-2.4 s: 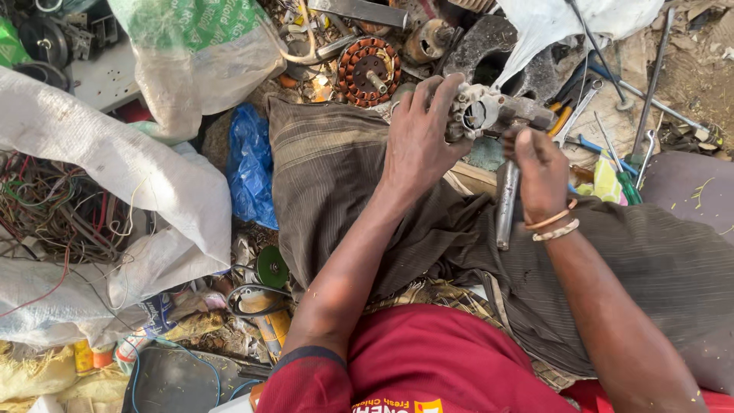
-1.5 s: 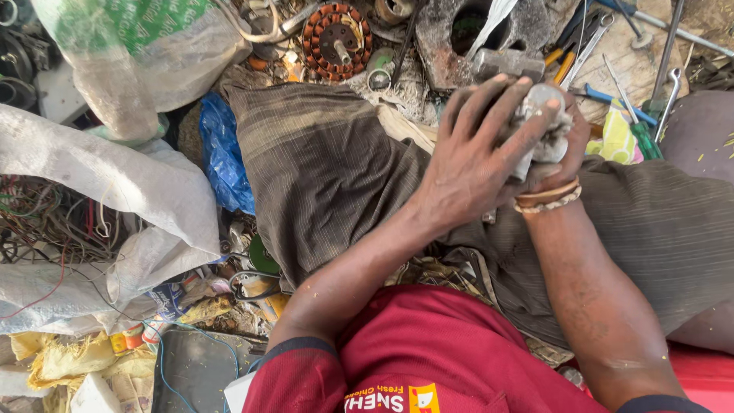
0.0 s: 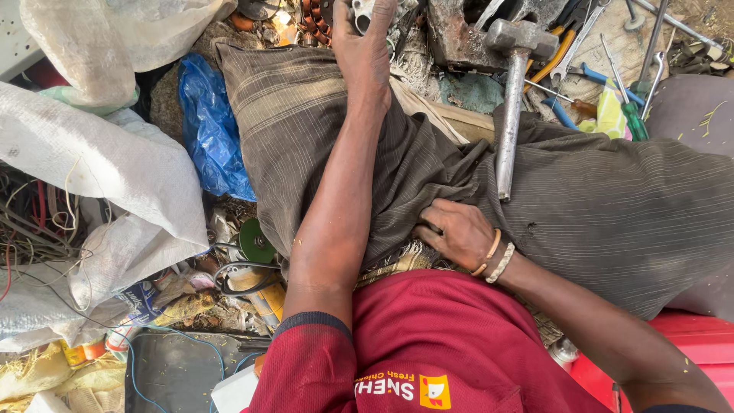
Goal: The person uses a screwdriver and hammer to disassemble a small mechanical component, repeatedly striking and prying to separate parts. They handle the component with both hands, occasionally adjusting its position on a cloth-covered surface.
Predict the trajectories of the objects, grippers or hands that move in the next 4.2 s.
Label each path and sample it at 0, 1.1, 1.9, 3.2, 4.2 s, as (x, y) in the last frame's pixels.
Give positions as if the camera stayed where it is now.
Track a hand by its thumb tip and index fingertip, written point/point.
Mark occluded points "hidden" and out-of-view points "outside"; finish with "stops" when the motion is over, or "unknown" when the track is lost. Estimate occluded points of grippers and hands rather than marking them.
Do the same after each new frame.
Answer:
grey metal carburetor body: (367, 11) (368, 12) outside outside outside
small dark screws: hidden (433, 223) hidden (454, 77) hidden
left hand: (389, 1)/outside (391, 2)/outside outside outside outside
right hand: (420, 234)/(428, 223) (421, 232)/(429, 224) (441, 76)/(447, 76) (478, 47)/(465, 65) unknown

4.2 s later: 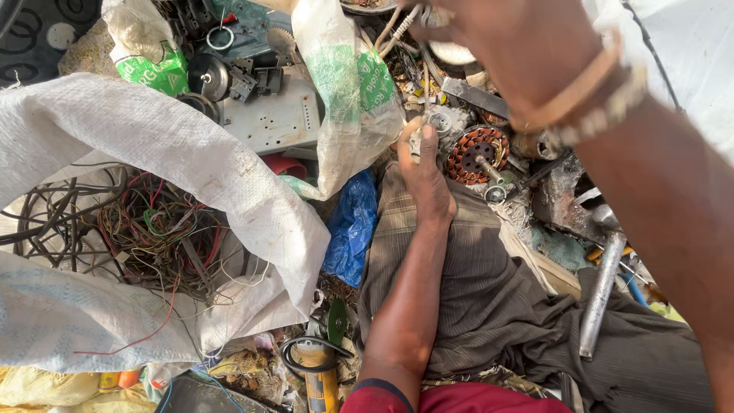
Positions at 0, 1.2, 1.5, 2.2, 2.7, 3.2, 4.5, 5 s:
steel hammer with metal handle: (608, 270) (634, 282) (643, 286) (708, 242) (664, 247) (655, 238) outside outside
grey metal carburetor body: (427, 128) (580, 213) (573, 213) (575, 214) (570, 203) stops
left hand: (428, 127)/(423, 116) (562, 240)/(593, 198) (562, 240)/(567, 182) (556, 235)/(568, 183) (552, 235)/(559, 184) (552, 235)/(560, 189) (550, 231)/(557, 184) (553, 233)/(557, 183)

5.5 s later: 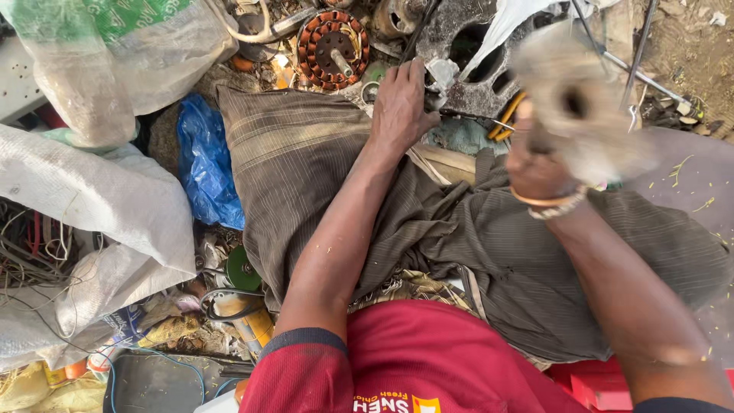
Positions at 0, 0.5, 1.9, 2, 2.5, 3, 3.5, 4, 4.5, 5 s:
steel hammer with metal handle: (568, 115) (528, 116) (524, 84) (522, 82) (522, 82) (510, 85) (563, 78) (568, 86) (574, 100) (484, 104)
left hand: (432, 115)/(417, 62) (431, 112)/(415, 54) (428, 118)/(424, 76) (424, 115)/(425, 76) (436, 106)/(406, 59) (435, 104)/(416, 45) (424, 104)/(410, 51) (425, 98)/(413, 78) (409, 84)/(410, 78) (415, 90)/(409, 78)
right hand: (520, 109)/(528, 90) (505, 118)/(517, 101) (495, 113)/(510, 108) (492, 112)/(508, 109) (494, 110)/(510, 111) (486, 115)/(509, 117) (520, 108)/(527, 112) (519, 118)/(532, 113) (515, 117)/(522, 113) (476, 114)/(496, 107)

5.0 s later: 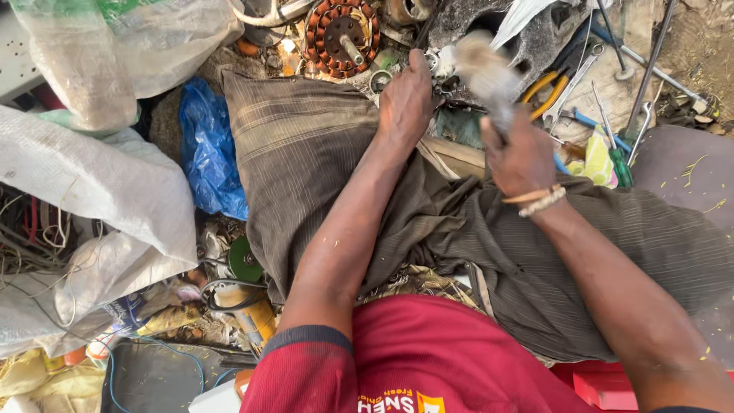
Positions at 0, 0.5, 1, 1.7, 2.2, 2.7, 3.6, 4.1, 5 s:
steel hammer with metal handle: (495, 98) (494, 90) (490, 94) (536, 117) (540, 111) (545, 107) (491, 113) (501, 86) (555, 198)
grey metal carburetor body: (443, 69) (439, 60) (436, 68) (444, 77) (443, 73) (442, 80) (445, 78) (447, 70) (477, 89)
left hand: (422, 80)/(416, 68) (413, 77)/(415, 69) (414, 80)/(415, 70) (413, 90)/(413, 79) (413, 91)/(415, 81) (413, 92)/(414, 83) (415, 96)/(416, 84) (415, 98)/(415, 84) (479, 101)/(467, 61)
right hand: (487, 107)/(507, 101) (483, 112)/(504, 105) (488, 117)/(509, 107) (504, 126)/(525, 117) (502, 127)/(513, 123) (505, 118)/(524, 108) (500, 122)/(517, 115) (492, 116)/(510, 118) (488, 115)/(523, 75)

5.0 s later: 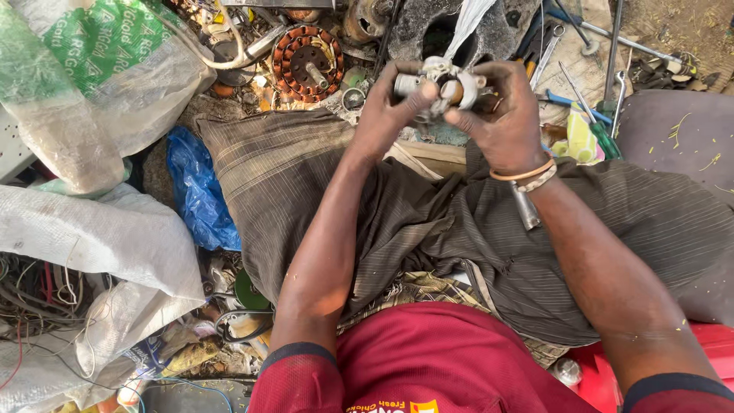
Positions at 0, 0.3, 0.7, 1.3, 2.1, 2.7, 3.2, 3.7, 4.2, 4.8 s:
grey metal carburetor body: (434, 88) (432, 96) (427, 104) (381, 73) (364, 74) (356, 58) (349, 74) (305, 45) (321, 49) (328, 48)
square metal carburetor bowl cover: (482, 89) (474, 99) (467, 103) (476, 100) (447, 160) (452, 167) hidden hidden hidden hidden
left hand: (437, 100)/(423, 62) (449, 140)/(430, 62) (429, 135)/(431, 74) (381, 82)/(381, 51) (379, 72)/(349, 55) (375, 52)/(340, 46) (371, 54)/(342, 43) (315, 57)/(294, 37) (322, 40)/(314, 23) (321, 33)/(329, 31)
right hand: (446, 112)/(474, 68) (442, 126)/(463, 78) (460, 123)/(455, 84) (481, 126)/(468, 61) (436, 177)/(483, 110) (451, 198)/(433, 150) (134, 120)/(44, 38) (514, 83)/(518, 75) (421, 122)/(426, 128) (405, 124)/(412, 121)

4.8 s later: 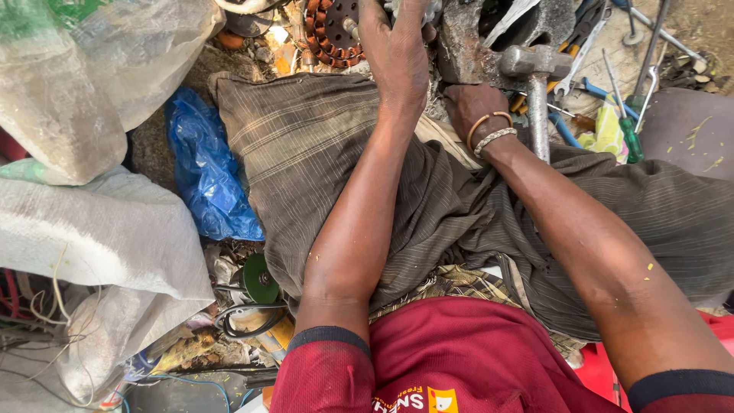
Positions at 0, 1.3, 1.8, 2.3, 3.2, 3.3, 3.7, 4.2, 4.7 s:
grey metal carburetor body: (413, 9) (421, 2) (420, 6) (418, 6) outside outside stops
right hand: (446, 104)/(452, 101) (458, 130)/(459, 119) (486, 106)/(482, 108) (463, 117)/(457, 104) (523, 104)/(511, 105) (498, 110)/(487, 114) (460, 109)/(458, 95) (460, 114)/(455, 99) (455, 116)/(447, 105)

